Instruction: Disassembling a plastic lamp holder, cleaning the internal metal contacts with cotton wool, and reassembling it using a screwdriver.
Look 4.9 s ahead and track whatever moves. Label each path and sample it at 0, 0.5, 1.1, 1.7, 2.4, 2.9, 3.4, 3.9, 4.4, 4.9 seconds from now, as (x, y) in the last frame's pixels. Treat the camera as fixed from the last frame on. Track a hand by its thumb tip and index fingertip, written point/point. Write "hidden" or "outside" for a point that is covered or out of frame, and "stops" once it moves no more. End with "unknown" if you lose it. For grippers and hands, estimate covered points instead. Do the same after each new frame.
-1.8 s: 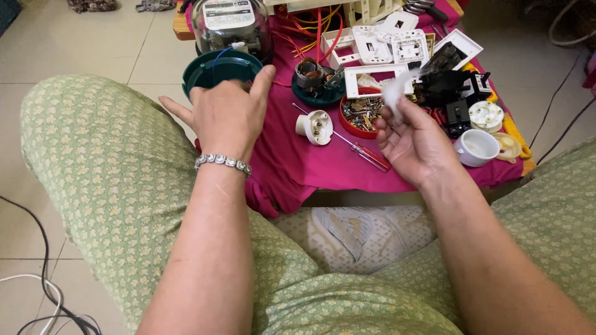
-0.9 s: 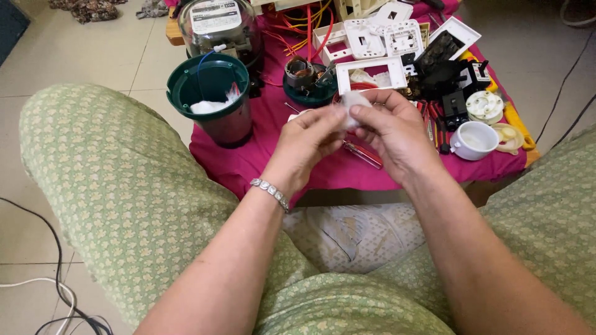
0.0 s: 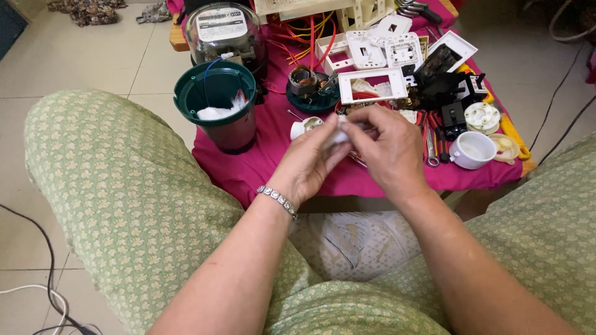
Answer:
left hand: (336, 115)/(342, 119) (336, 123)/(338, 113) (343, 133)/(340, 127) (332, 128)/(331, 127) (348, 129)/(345, 123) (346, 134)/(342, 129) (340, 130)/(338, 127) stops
right hand: (347, 129)/(346, 121) (350, 118)/(354, 110) (359, 126)/(360, 117) (335, 141)/(340, 127) (350, 130)/(349, 123) (352, 127)/(350, 121) (347, 132)/(349, 129) (344, 136)/(348, 135) (346, 136)/(346, 136) (344, 136)/(344, 137)

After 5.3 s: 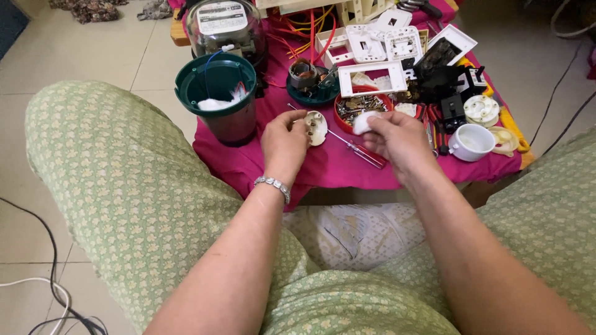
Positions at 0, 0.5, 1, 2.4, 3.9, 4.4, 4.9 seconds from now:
wad of white cotton wool: (365, 122) (354, 129) (353, 128) (368, 116) hidden hidden (375, 103)
white plastic lamp holder: (313, 128) (312, 122) (314, 121) (343, 125) (343, 115) (347, 117) (339, 107)
left hand: (304, 124)/(308, 116) (315, 124)/(297, 107) (311, 125)/(299, 111) (353, 136)/(346, 108) (359, 134)/(348, 96) (360, 138)/(354, 100) (316, 88)/(327, 96)
right hand: (372, 119)/(373, 120) (362, 124)/(362, 121) (361, 123)/(360, 120) (363, 124)/(368, 116) (353, 134)/(357, 135) (357, 137)/(357, 139) (375, 107)/(371, 106)

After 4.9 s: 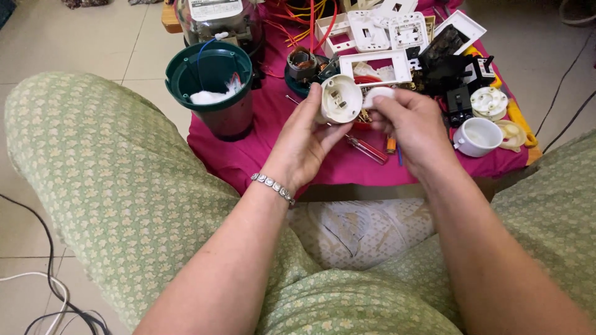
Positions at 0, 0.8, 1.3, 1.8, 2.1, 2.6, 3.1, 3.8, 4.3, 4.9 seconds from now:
wad of white cotton wool: (377, 96) hidden hidden hidden hidden (391, 87) (354, 113) (362, 98) (368, 86) (343, 113)
white plastic lamp holder: (339, 100) (343, 107) (339, 97) (342, 100) (350, 109) (338, 87) (335, 92) (337, 99) (324, 91) (338, 115)
left hand: (315, 79)/(327, 88) (345, 101)/(333, 89) (344, 92)/(329, 72) (349, 100)/(334, 81) (361, 116)/(342, 84) (316, 85)/(321, 72) (327, 91)/(317, 72) (337, 96)/(319, 73) (291, 80)/(318, 90) (331, 92)/(341, 99)
right hand: (377, 99)/(373, 99) (364, 113)/(363, 113) (350, 116)/(355, 118) (351, 114)/(364, 113) (351, 123)/(356, 125) (397, 86)/(411, 79) (346, 117)/(345, 109) (347, 122)/(343, 118) (371, 88)/(368, 79) (343, 111)/(340, 102)

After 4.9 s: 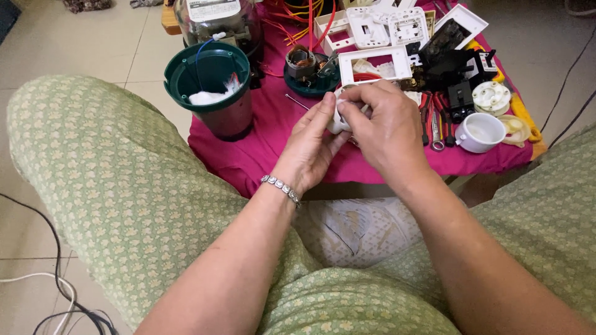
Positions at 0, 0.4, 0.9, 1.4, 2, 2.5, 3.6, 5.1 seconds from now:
wad of white cotton wool: (343, 112) (359, 98) (381, 80) (358, 109) hidden hidden (354, 120) (371, 106)
white plastic lamp holder: (337, 114) (341, 109) (335, 114) (344, 118) (341, 123) (336, 117) (332, 127) (339, 107)
left hand: (330, 91)/(340, 97) (336, 88)/(344, 94) (306, 85)/(330, 113) (335, 94)/(340, 112) (343, 100)/(340, 113) (331, 94)/(333, 105) (310, 87)/(326, 123) (333, 95)/(334, 96)
right hand: (342, 110)/(339, 101) (343, 104)/(346, 98) (383, 85)/(383, 81) (362, 113)/(362, 104) (359, 130)/(358, 130) (346, 130)/(348, 131) (345, 124)/(348, 124) (373, 112)/(373, 98)

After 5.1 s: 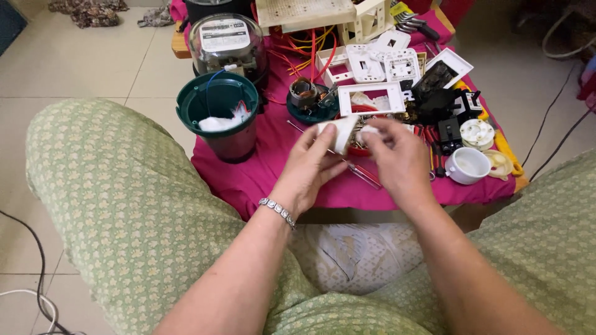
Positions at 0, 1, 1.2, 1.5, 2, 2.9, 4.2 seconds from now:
wad of white cotton wool: (368, 133) (366, 136) (370, 133) (375, 134) (361, 144) (362, 155) (373, 138)
white plastic lamp holder: (338, 133) (332, 137) (335, 139) (337, 139) (341, 151) (342, 154) (343, 139)
left hand: (333, 123)/(333, 123) (347, 151)/(329, 122) (352, 155)/(336, 124) (353, 156)/(336, 128) (345, 165)/(345, 140) (332, 168)/(349, 147) (328, 106)/(340, 127)
right hand: (369, 139)/(369, 126) (371, 136)/(373, 131) (374, 133)/(374, 130) (378, 134)/(376, 131) (353, 148)/(354, 140) (355, 161)/(354, 170) (367, 141)/(361, 139)

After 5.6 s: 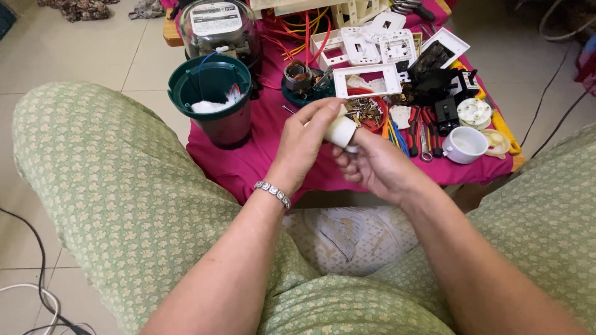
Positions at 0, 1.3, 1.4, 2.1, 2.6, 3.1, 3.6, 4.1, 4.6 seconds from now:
wad of white cotton wool: (352, 149) (344, 136) (341, 139) (331, 154) (360, 132) (430, 102) (445, 114) (458, 125) (469, 133)
white plastic lamp holder: (340, 128) (325, 129) (324, 134) (323, 127) (336, 118) (312, 126) stops
left hand: (343, 105)/(345, 99) (312, 90)/(329, 100) (326, 100)/(329, 110) (312, 99)/(325, 98) (355, 116)/(323, 99) (308, 117)/(300, 112) (317, 121)/(307, 114) stops
right hand: (340, 125)/(333, 147) (340, 142)/(346, 155) (338, 143)/(343, 157) (320, 140)/(318, 150) (357, 136)/(359, 149) (423, 109)/(443, 100) (463, 142)/(472, 142) (458, 137)/(482, 143) (475, 140)/(470, 132)

